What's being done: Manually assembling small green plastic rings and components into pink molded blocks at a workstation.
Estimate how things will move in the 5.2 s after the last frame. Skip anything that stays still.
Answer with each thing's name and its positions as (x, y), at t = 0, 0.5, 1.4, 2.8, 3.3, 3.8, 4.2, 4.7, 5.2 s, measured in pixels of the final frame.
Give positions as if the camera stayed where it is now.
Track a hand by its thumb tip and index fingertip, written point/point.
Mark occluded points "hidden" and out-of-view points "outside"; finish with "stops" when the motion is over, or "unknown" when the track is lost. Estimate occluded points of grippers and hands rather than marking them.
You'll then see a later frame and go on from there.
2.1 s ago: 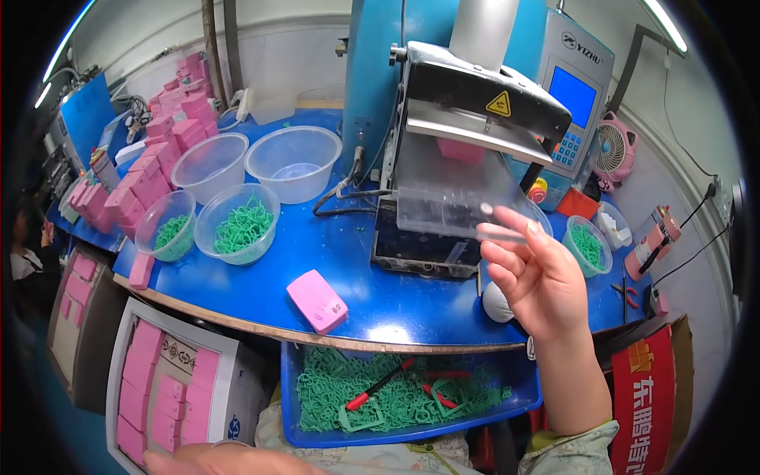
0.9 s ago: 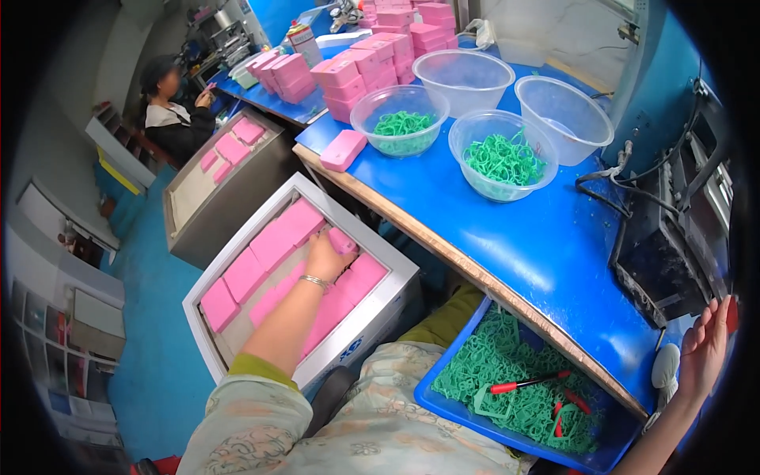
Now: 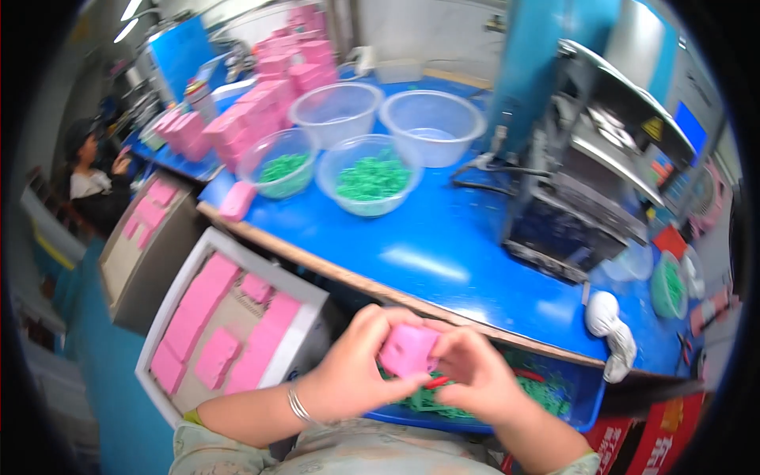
pink mold block: (408, 350) (436, 364) (436, 340) (434, 350) (436, 352) (442, 352) stops
small pink and yellow mold insert: hidden (456, 372) (532, 305) stops
small green plastic piece: hidden hidden hidden (437, 362) (451, 358) (453, 358) (455, 353) (457, 347) hidden
left hand: (413, 377)/(410, 322) (462, 398)/(468, 349) (430, 373)/(431, 313) (398, 288)/(456, 308) (407, 284)/(465, 289) (410, 288)/(460, 299) (463, 321)/(469, 315) (435, 294)/(466, 312) (442, 306)/(467, 313)
right hand: (432, 390)/(444, 349) (460, 365)/(461, 377) (544, 296)/(557, 302) (442, 392)/(467, 332) (473, 355)/(470, 341) (466, 357)/(473, 338) (460, 358)/(462, 350) (460, 353)/(461, 337) (442, 355)/(454, 348)

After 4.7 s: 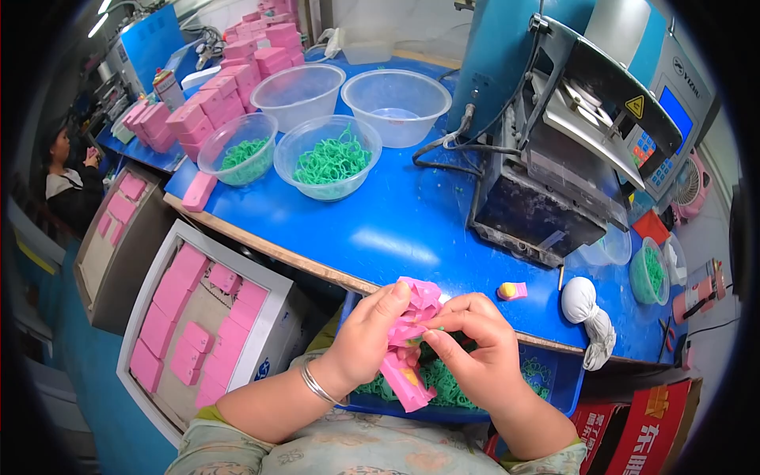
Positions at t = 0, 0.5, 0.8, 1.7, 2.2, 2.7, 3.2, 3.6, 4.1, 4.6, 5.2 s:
pink mold block: (408, 338) (411, 339) (410, 337) (412, 343) (422, 344) (426, 263) (422, 243) (422, 243) (422, 243) (407, 247) (415, 344)
small pink and yellow mold insert: (512, 291) (512, 291) (512, 291) (512, 291) (512, 291) (512, 291) (512, 291) (512, 291) (512, 291) (512, 291) (501, 303)
small green plastic piece: (420, 336) hidden hidden (418, 343) (422, 345) (486, 299) (455, 316) (445, 331) (471, 356) (656, 277) hidden
left hand: (395, 281)/(430, 299) (403, 293)/(432, 300) (401, 289)/(429, 296) (409, 307)/(428, 285) (416, 302)/(429, 280) (444, 285)/(417, 233) (456, 338)/(446, 300) (451, 349)/(451, 333) (464, 362)/(470, 349) (400, 262)/(393, 223) (423, 360)/(433, 328)
right hand: (424, 342)/(424, 325) (406, 345)/(417, 338) (405, 349)/(416, 333) (434, 357)/(439, 323) (436, 348)/(439, 339) (503, 318)/(485, 295) (475, 338)/(482, 293) (460, 350)/(475, 317) (464, 361)/(471, 333) (657, 277)/(659, 272) (499, 311)/(505, 299)

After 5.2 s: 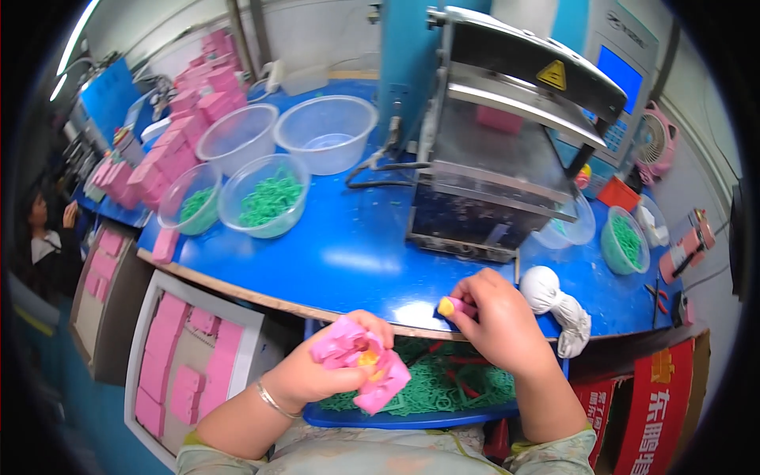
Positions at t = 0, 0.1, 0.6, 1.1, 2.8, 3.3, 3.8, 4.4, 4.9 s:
pink mold block: (361, 361) (359, 362) (352, 375) (387, 387) (414, 407) (407, 407) (402, 409) (396, 395) (404, 378)
small pink and yellow mold insert: (454, 308) (442, 338) (402, 384) (457, 388) hidden (408, 410) (400, 415) (394, 393) hidden
left hand: (373, 375)/(377, 344) (375, 376)/(374, 347) (369, 372)/(350, 330) (397, 382)/(395, 351) (411, 394)/(406, 366) (397, 410)/(403, 381) (389, 410)/(399, 383) (390, 383)/(397, 366) (392, 394)/(406, 355)
right hand: (454, 316)/(457, 304) (440, 345)/(447, 332) (393, 394)/(395, 375) (447, 392)/(453, 376) (420, 411)/(433, 387) (413, 408)/(420, 384) (408, 413)/(413, 384) (390, 407)/(395, 381) (401, 399)/(420, 353)

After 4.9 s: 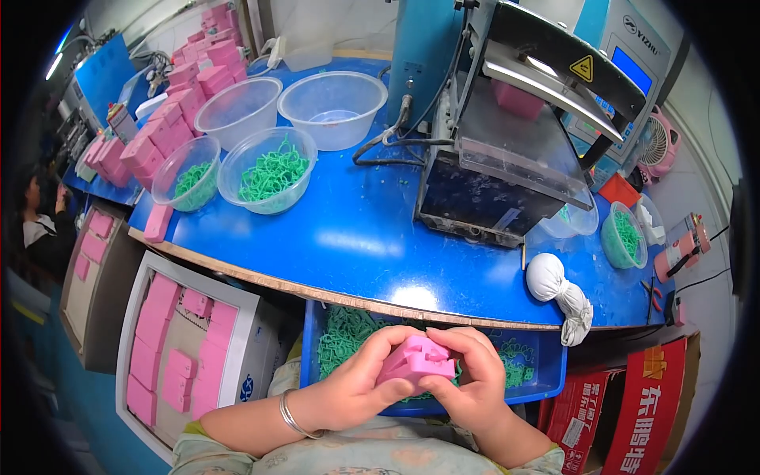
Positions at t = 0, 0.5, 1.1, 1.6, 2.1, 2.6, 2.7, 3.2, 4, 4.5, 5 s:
pink mold block: (416, 362) (427, 374) (432, 363) (377, 257) (340, 262) (385, 254) (417, 311) (438, 330) (542, 144) (522, 111) hidden
pink mold block: (518, 100) (518, 100) (518, 100) (518, 100) (524, 224) (403, 237) (380, 239) stops
clear plastic plate: (519, 148) (519, 148) (519, 148) (519, 148) (503, 298) (430, 363) (430, 351) (441, 355) (528, 210) (521, 153) (526, 161)
left hand: (405, 379)/(417, 339) (408, 391)/(426, 356) (419, 383)/(431, 341) (387, 313)/(393, 252) (368, 324)/(343, 209) (394, 311)/(385, 237) (398, 351)/(414, 309) (423, 385)/(438, 349) (351, 301)/(357, 224) (258, 260)/(339, 201) (344, 341)/(320, 200)
right hand: (412, 385)/(432, 337) (415, 398)/(444, 363) (419, 378)/(446, 340) (565, 205)/(512, 200) (554, 353)/(504, 309) (475, 420)/(437, 371) (458, 420)/(428, 368) (437, 416)/(416, 390) (606, 277)/(559, 226) (593, 199)/(560, 205) (598, 202)/(566, 214)

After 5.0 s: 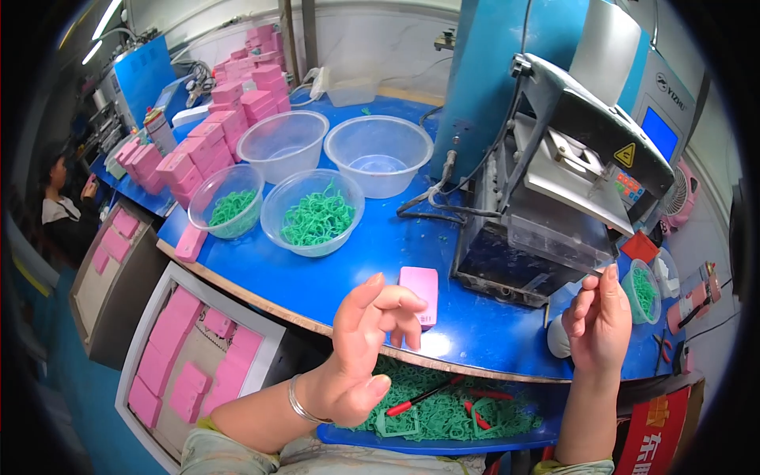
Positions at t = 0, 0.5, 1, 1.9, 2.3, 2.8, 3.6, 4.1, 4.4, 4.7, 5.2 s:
pink mold block: (418, 296) (400, 312) (180, 342) (200, 346) (211, 348) stops
pink mold block: (194, 379) (194, 379) (194, 379) (218, 358) (405, 409) (400, 404) (448, 397) (394, 375) (383, 396) (398, 412) (399, 412)
small pink and yellow mold insert: hidden hidden hidden hidden hidden (435, 406) (501, 315) stops
small green plastic piece: hidden hidden hidden hidden hidden hidden hidden (386, 352) (383, 379) (407, 410) (410, 410)
left hand: (383, 393)/(371, 265) (413, 340)/(408, 275) (203, 349)/(166, 322) (230, 366)/(217, 343) (415, 415)/(418, 379) (428, 432)/(426, 384) (440, 423)/(436, 400) (350, 358)/(400, 338) (334, 331)/(408, 367) (353, 351)/(418, 375) (366, 346)/(424, 379)
right hand: (616, 266)/(587, 279) (599, 251)/(573, 270) (614, 253)/(604, 237) (559, 320)/(536, 333) (393, 424)/(420, 390) (443, 411)/(433, 430) (463, 401)/(449, 389) (429, 404)/(415, 386) (403, 438)/(439, 370) (405, 428)/(417, 386) (428, 418)/(432, 408)

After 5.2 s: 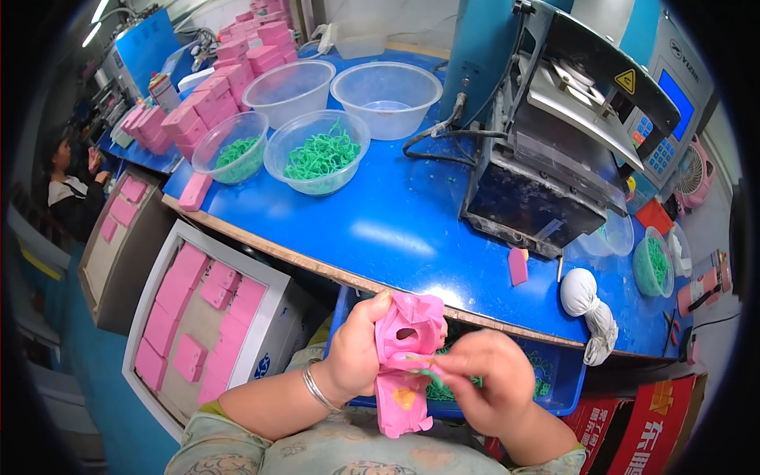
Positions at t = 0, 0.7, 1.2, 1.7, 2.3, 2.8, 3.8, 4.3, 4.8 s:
pink mold block: (406, 360) (408, 345) (420, 333) (408, 343) (412, 353) (409, 342) (416, 236) (416, 236) (404, 284)
small green plastic piece: (418, 360) hidden hidden (418, 338) (420, 352) (447, 346) (442, 401) (560, 299) hidden
left hand: (375, 285)/(435, 326) (384, 286)/(427, 302) (443, 358)/(440, 299) (401, 297)/(433, 282) (408, 307)/(439, 291) (427, 332)/(425, 274) (432, 371)/(456, 374) (451, 320)/(450, 269) (388, 310)/(395, 254)
right hand: (437, 371)/(443, 357) (435, 348)/(439, 333) (412, 358)/(424, 348) (438, 352)/(438, 324) (435, 357)/(435, 345) (448, 355)/(455, 340) (450, 346)/(439, 320) (567, 304)/(570, 301) (642, 263)/(642, 266)

